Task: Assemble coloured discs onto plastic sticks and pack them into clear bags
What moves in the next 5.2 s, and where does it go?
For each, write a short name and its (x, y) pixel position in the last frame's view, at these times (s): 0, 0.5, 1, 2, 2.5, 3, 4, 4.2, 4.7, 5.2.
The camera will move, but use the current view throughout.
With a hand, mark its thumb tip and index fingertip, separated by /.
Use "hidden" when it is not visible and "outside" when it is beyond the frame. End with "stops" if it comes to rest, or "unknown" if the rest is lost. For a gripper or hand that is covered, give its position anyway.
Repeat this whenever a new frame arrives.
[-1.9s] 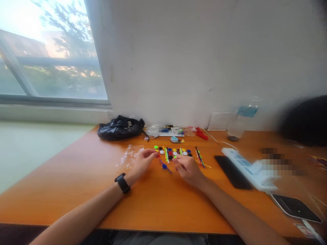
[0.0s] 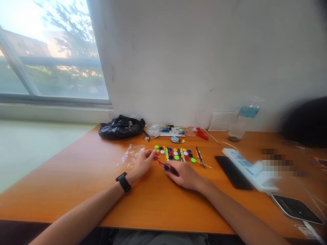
red disc on red stick: (155, 159) (155, 162) (159, 162) (161, 171) stops
left hand: (158, 150)/(159, 155) (161, 162)/(164, 162) (161, 166)/(165, 163) (160, 163)/(164, 161) (158, 159)/(163, 156) (157, 160)/(160, 160) (159, 162)/(163, 162) (160, 163)/(164, 163) (157, 160)/(160, 161) (154, 155)/(152, 162)
right hand: (168, 171)/(166, 170) (169, 175)/(166, 171) (169, 175)/(165, 170) (167, 179)/(167, 179) (168, 165)/(166, 164) (168, 166)/(166, 164) (166, 164)/(164, 161) (167, 164)/(164, 162) stops

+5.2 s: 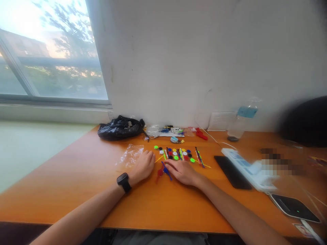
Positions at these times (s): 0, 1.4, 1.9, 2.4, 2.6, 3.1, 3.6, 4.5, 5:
left hand: (154, 155)/(152, 163) (156, 161)/(153, 165) (158, 156)/(155, 160) (162, 163)/(160, 165) (162, 164)/(161, 167) (149, 150)/(156, 151) (160, 157)/(161, 154) (165, 162)/(166, 156) (165, 161)/(167, 159)
right hand: (166, 166)/(163, 164) (166, 167)/(164, 162) (166, 167)/(164, 159) (169, 162)/(168, 155) (169, 162)/(170, 165) (173, 158)/(173, 161) (176, 152)/(175, 154) (172, 156)/(172, 156) (171, 158)/(170, 158)

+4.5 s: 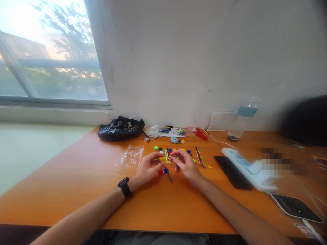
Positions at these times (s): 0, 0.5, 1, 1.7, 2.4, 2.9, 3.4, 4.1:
left hand: (165, 163)/(166, 157) (165, 162)/(167, 159) (166, 162)/(167, 160) (166, 163)/(166, 161) (166, 164)/(166, 161) (167, 165)/(167, 161) (165, 164)/(165, 159) (165, 165)/(164, 165)
right hand: (172, 156)/(172, 156) (171, 158)/(170, 158) (169, 160)/(169, 160) (170, 162)/(169, 162) (170, 162)/(169, 163) (170, 161)/(168, 162) (169, 162)/(168, 164) (170, 163)/(167, 165)

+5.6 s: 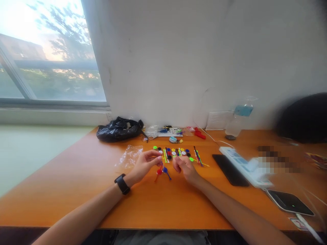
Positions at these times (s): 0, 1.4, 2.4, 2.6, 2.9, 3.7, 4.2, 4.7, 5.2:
yellow plastic stick: (163, 162) (165, 162) (167, 165) (167, 165) (168, 168) (166, 164) (164, 165) (161, 173) (161, 173)
left hand: (164, 158)/(163, 156) (165, 161)/(164, 159) (166, 163)/(165, 162) (168, 164)/(166, 163) (167, 165)/(166, 163) (163, 175)/(164, 175) (161, 172)/(169, 164) (165, 176)/(169, 171) (167, 177)/(172, 159)
right hand: (176, 156)/(180, 171) (168, 162)/(175, 172) (168, 162)/(175, 172) (167, 162)/(168, 161) (167, 162)/(167, 165) (172, 165)/(175, 167) (170, 170)/(170, 170) (170, 172)/(163, 171) (168, 171)/(164, 170)

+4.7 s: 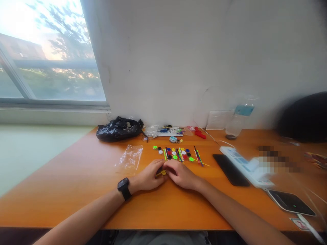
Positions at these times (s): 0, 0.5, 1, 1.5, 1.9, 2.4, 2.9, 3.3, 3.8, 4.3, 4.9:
yellow disc: (163, 173) (162, 174) (163, 173) (164, 182) (161, 183) hidden hidden hidden hidden hidden hidden
left hand: (165, 177)/(169, 171) (167, 177)/(172, 160) (165, 175)/(170, 156) (164, 174)/(170, 157) (163, 175)/(171, 158) (164, 174)/(171, 158) (162, 175)/(171, 159) (163, 175)/(171, 159) (161, 169)/(172, 166) (154, 164)/(162, 163) (152, 160)/(155, 156)
right hand: (170, 172)/(163, 171) (168, 171)/(164, 170) (168, 173)/(159, 170) (167, 173)/(157, 166) (166, 173)/(159, 162) (167, 172)/(159, 165) (167, 173)/(159, 165) (169, 164)/(166, 163) (170, 163)/(171, 166) (167, 171)/(165, 170) (167, 174)/(163, 171)

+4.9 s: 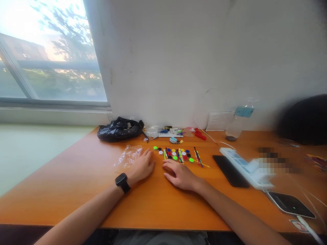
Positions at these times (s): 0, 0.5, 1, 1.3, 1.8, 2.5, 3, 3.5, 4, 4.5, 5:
green disc: (155, 148) (155, 148) (155, 148) (155, 148) (156, 148) (167, 166) (167, 170) (166, 174) (163, 188) hidden hidden
green plastic stick: (165, 154) (165, 154) (164, 157) (164, 159) (163, 164) (164, 168) (163, 167) stops
left hand: (152, 161)/(156, 156) (155, 161)/(156, 150) (157, 162)/(161, 151) (156, 154)/(158, 145) (155, 150)/(155, 152) (167, 169)/(169, 168) (166, 173)/(171, 168) (169, 175)/(165, 181) (175, 192)/(156, 193) (174, 189)/(157, 193) (175, 194)/(160, 194)
right hand: (167, 174)/(163, 171) (167, 173)/(164, 170) (168, 172)/(166, 172) (167, 172)/(166, 174) (166, 173)/(166, 177) (168, 175)/(164, 173) (170, 173)/(164, 176) (168, 170)/(169, 175) stops

